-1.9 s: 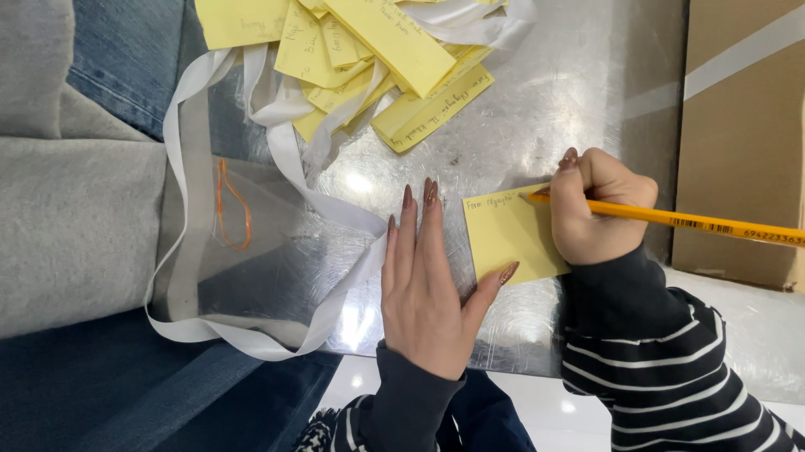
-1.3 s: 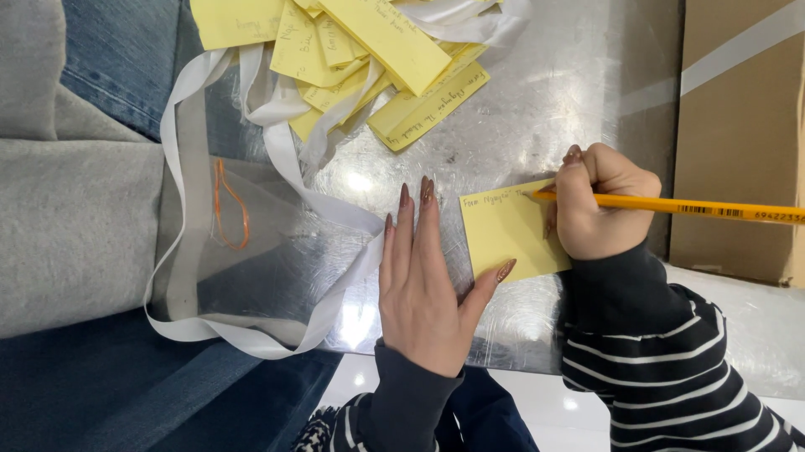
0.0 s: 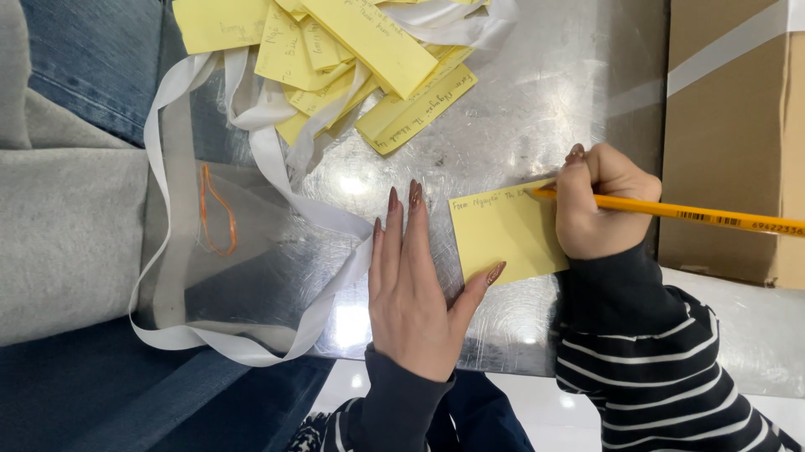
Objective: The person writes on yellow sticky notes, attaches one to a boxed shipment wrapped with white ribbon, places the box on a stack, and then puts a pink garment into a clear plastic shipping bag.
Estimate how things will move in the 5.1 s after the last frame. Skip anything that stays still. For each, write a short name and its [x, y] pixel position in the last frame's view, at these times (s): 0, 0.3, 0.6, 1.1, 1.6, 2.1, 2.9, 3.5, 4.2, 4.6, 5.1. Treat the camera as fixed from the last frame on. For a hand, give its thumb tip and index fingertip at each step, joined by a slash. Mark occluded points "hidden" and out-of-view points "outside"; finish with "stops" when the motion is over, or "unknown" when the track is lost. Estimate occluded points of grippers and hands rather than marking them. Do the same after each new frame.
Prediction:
yellow pencil: [679, 212] [682, 212] [686, 214] [686, 216] [690, 216] [695, 214] [698, 220] [696, 216] [617, 255] [610, 259] [613, 250]
yellow sticky note pad: [506, 234] [506, 233] [510, 233] [511, 232] [512, 233] [514, 232] [517, 231] [517, 231] [478, 242] stops
right hand: [575, 153]/[596, 205] [574, 154]/[599, 206] [582, 158]/[604, 208] [583, 158]/[602, 209] [590, 152]/[599, 208] [589, 166]/[605, 217] [606, 165]/[614, 214] [611, 169]/[613, 217] [491, 179]/[516, 225] [496, 189]/[520, 233] [504, 188]/[523, 232]

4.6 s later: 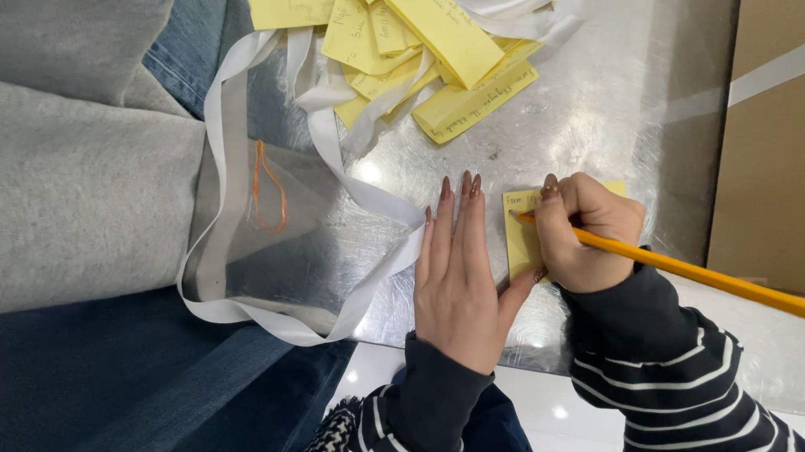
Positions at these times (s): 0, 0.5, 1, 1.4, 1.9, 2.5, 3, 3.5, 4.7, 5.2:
yellow pencil: [667, 264] [671, 255] [676, 252] [684, 245] [709, 237] [676, 273] [675, 261] [678, 259] stops
right hand: [549, 187]/[571, 232] [556, 186]/[575, 232] [560, 184]/[586, 233] [563, 166]/[577, 219] [686, 171]/[591, 184] [539, 183]/[558, 221] [550, 189]/[574, 235] [554, 186]/[577, 235] [555, 190]/[578, 236] [562, 186]/[585, 234]

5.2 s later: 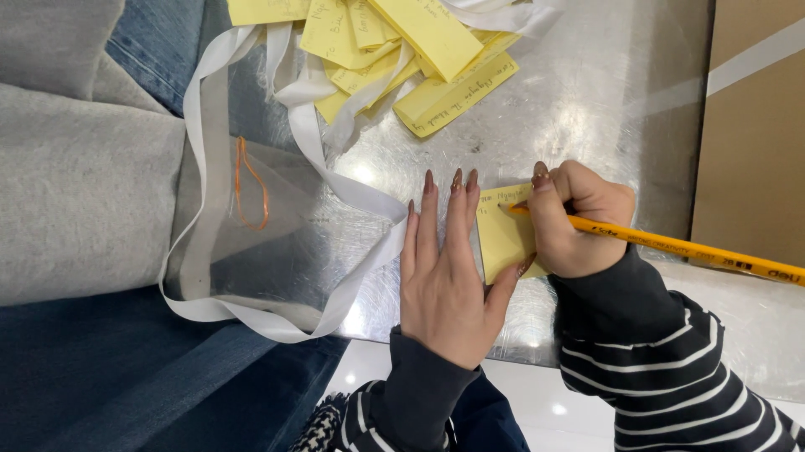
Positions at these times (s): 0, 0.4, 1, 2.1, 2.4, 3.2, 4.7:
yellow pencil: [660, 242] [656, 240] [662, 241] [665, 245] [667, 247] [674, 245] [685, 246]
yellow sticky note pad: [509, 232] [507, 233] [511, 230] [514, 229] [515, 229] [519, 229] [529, 225]
right hand: [543, 176]/[566, 224] [536, 182]/[560, 227] [548, 181]/[570, 227] [554, 175]/[578, 225] [556, 181]/[580, 228] [560, 176]/[584, 225] [569, 171]/[591, 223]

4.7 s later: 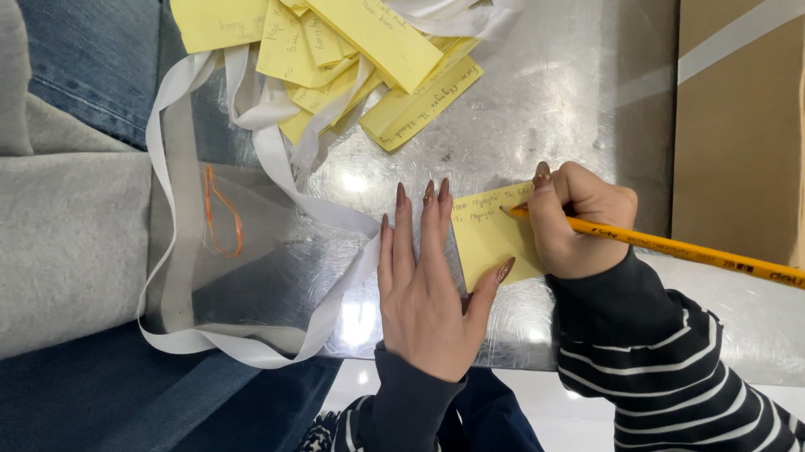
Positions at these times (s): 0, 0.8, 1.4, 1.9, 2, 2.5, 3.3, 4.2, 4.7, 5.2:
yellow pencil: [660, 244] [673, 244] [682, 242] [684, 243] [684, 241] [686, 241] [694, 234] [693, 234] [698, 234] [700, 236]
yellow sticky note pad: [501, 235] [506, 234] [511, 231] [512, 230] [512, 229] [514, 228] stops
right hand: [541, 173]/[567, 225] [556, 174]/[577, 222] [564, 179]/[590, 225] [569, 172]/[596, 223] [573, 178]/[601, 225] [579, 178]/[595, 226] [592, 166]/[615, 220] [603, 167]/[617, 222] stops

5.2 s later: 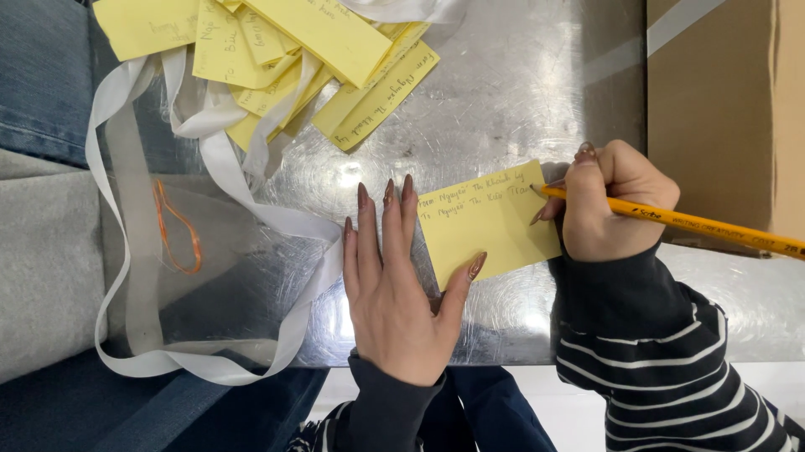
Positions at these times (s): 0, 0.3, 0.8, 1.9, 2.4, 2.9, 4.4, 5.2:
yellow pencil: [679, 220] [683, 221] [697, 257] outside outside outside outside outside
yellow sticky note pad: [488, 223] [490, 225] [488, 223] outside outside outside outside outside
left hand: [477, 258]/[393, 192] [479, 259]/[397, 192] [467, 259]/[395, 196] outside outside outside outside outside
right hand: [582, 150]/[598, 210] [586, 165]/[599, 218] [591, 153]/[598, 215] outside outside outside outside unknown

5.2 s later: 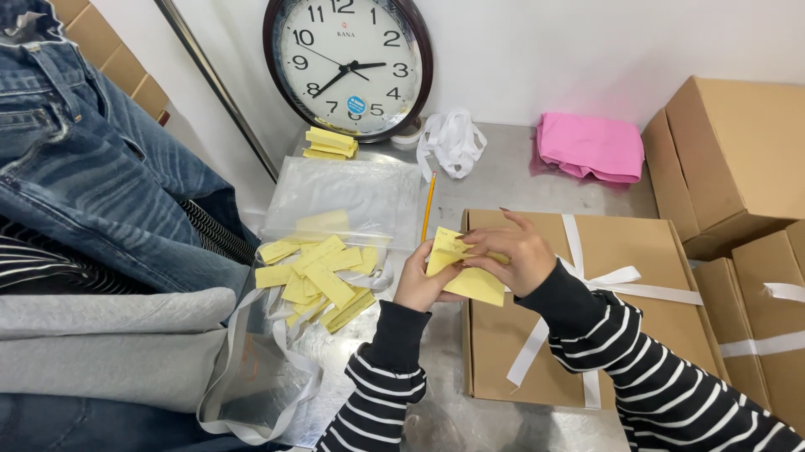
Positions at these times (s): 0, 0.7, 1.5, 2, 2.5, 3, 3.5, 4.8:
yellow sticky note pad: [470, 279] [463, 267] [451, 253] [390, 219] [393, 160] stops
yellow sticky note with handwriting: [450, 250] [459, 237] [491, 203] [508, 182] [486, 184] [521, 211] [641, 248] [633, 297]
left hand: [461, 267]/[449, 239] [456, 248]/[450, 216] [438, 246]/[434, 223] [375, 217]/[375, 218] [382, 156]/[365, 159] [496, 202]/[492, 202] [613, 228]/[616, 224] [608, 273]/[608, 270]
right hand: [463, 262]/[471, 258] [467, 244]/[463, 243] [494, 188]/[500, 191] [518, 171]/[523, 178] [482, 177]/[488, 178] [508, 207]/[507, 211] [669, 232]/[705, 211] [650, 275]/[660, 274]

